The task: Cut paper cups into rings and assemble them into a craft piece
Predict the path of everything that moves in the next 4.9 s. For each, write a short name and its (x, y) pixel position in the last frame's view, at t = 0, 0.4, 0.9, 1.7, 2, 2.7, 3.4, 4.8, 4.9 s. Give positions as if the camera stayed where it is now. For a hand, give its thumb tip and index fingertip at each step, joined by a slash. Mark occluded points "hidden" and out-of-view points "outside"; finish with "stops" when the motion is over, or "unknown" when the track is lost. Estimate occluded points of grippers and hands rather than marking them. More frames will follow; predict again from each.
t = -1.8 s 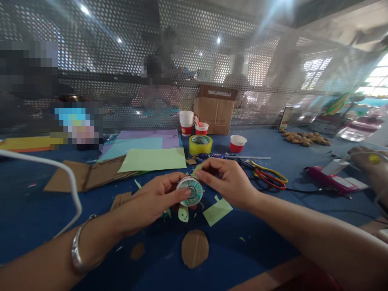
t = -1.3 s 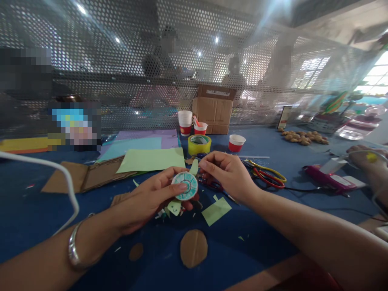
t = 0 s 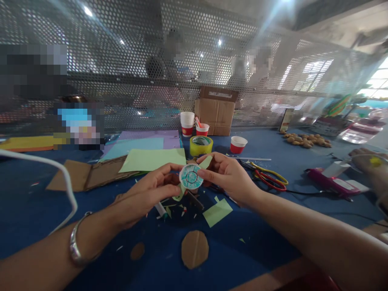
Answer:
red and white paper cup craft piece with green strip: (192, 177) (189, 179) (186, 180) (186, 177) (188, 179) (188, 185) (191, 184) (192, 182) (193, 181)
left hand: (190, 186)/(191, 172) (192, 178)/(193, 172) (187, 173)/(189, 167) (188, 186)/(186, 169) (185, 190)/(186, 171) (187, 196)/(193, 176) (189, 197)/(194, 176) stops
right hand: (195, 172)/(197, 164) (192, 177)/(192, 169) (194, 171)/(192, 170) (189, 185)/(194, 181) (190, 191)/(188, 171) (193, 195)/(189, 174) (194, 193)/(190, 173) stops

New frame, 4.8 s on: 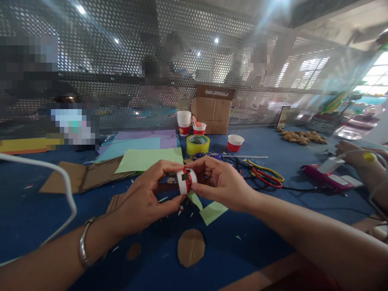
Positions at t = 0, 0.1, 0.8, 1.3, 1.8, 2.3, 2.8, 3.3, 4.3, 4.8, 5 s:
red and white paper cup craft piece with green strip: (187, 181) (187, 181) (186, 182) (181, 183) (180, 178) (183, 174) (183, 176) (182, 177) stops
left hand: (185, 195)/(187, 172) (185, 194)/(187, 172) (187, 192)/(188, 173) (188, 193)/(182, 169) (183, 184)/(182, 172) (186, 177)/(176, 168) (183, 177)/(177, 165) (188, 178)/(176, 167) (189, 182)/(179, 170) stops
right hand: (190, 189)/(185, 171) (190, 189)/(185, 172) (189, 183)/(181, 173) (186, 190)/(179, 174) (185, 190)/(180, 173) (186, 185)/(183, 173) (182, 188)/(182, 176) (184, 181)/(182, 177) (182, 183)/(189, 179) (185, 182)/(191, 179) (186, 181)/(190, 180)

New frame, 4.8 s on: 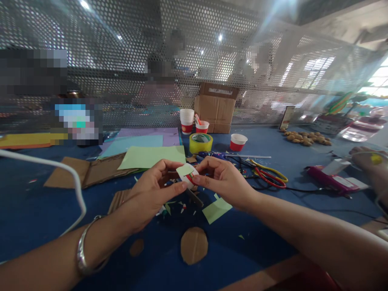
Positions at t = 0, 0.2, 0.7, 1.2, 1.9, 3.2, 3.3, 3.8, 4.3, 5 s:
left hand: (193, 180)/(184, 167) (193, 180)/(184, 167) (195, 180)/(185, 167) (194, 175)/(186, 165) (191, 179)/(178, 159) (191, 173)/(182, 166) (191, 173)/(186, 168) (189, 176)/(189, 166) (192, 182)/(182, 164) (192, 187)/(185, 169)
right hand: (190, 179)/(195, 177) (190, 178)/(194, 178) (192, 177)/(195, 178) (194, 174)/(195, 182) (191, 185)/(188, 182) (191, 180)/(190, 180) (191, 181)/(189, 179) (190, 185)/(189, 178) (190, 187)/(188, 166) (190, 188)/(186, 170)

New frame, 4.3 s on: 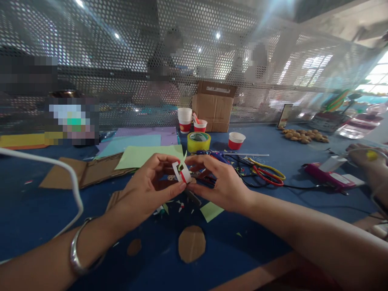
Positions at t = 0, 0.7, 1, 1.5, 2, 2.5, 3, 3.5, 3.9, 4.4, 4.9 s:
left hand: (189, 181)/(178, 163) (188, 187)/(182, 168) (189, 187)/(183, 168) (189, 188)/(183, 169) (191, 188)/(181, 169) (181, 184)/(183, 168) (186, 191)/(186, 168) (187, 188)/(184, 174) (185, 191)/(186, 181) stops
right hand: (187, 186)/(185, 165) (187, 187)/(183, 169) (188, 186)/(184, 168) (188, 186)/(183, 168) (187, 186)/(181, 170) (189, 177)/(183, 166) (189, 176)/(184, 166) (187, 179)/(183, 169) (188, 178)/(183, 168) stops

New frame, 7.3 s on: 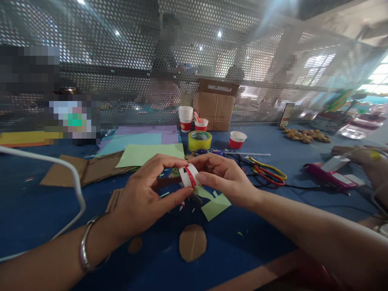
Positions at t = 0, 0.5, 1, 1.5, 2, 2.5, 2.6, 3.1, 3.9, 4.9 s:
red and white paper cup craft piece with green strip: (189, 176) (189, 179) (187, 178) (190, 178) (189, 176) (187, 175) (186, 174) (191, 186) (191, 178) (187, 169)
right hand: (195, 178)/(187, 166) (195, 187)/(187, 166) (193, 193)/(188, 167) (195, 193)/(187, 166) (194, 189)/(189, 165) (195, 189)/(188, 162) (196, 188)/(189, 161) (196, 192)/(188, 165) (194, 183)/(190, 161) (200, 177)/(194, 157)

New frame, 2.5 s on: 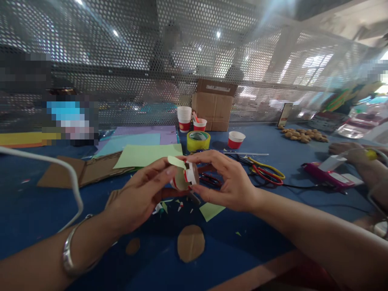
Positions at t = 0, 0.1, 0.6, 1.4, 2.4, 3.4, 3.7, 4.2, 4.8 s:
red and white paper cup craft piece with green strip: (185, 176) (184, 175) (188, 186) (188, 179) (185, 170) (188, 175) (187, 176) (188, 178) (186, 179)
left hand: (181, 167)/(185, 167) (178, 164)/(186, 165) (185, 178)/(186, 174) (193, 178)/(196, 173) (189, 183)/(182, 161) (194, 189)/(185, 165) (194, 194)/(185, 167) (193, 194)/(186, 170) (192, 193)/(187, 175)
right hand: (193, 190)/(186, 163) (193, 189)/(187, 162) (194, 193)/(185, 165) (192, 184)/(188, 162) (197, 178)/(191, 158) (194, 189)/(190, 162) (193, 191)/(189, 164) (192, 193)/(189, 166) (189, 189)/(184, 171)

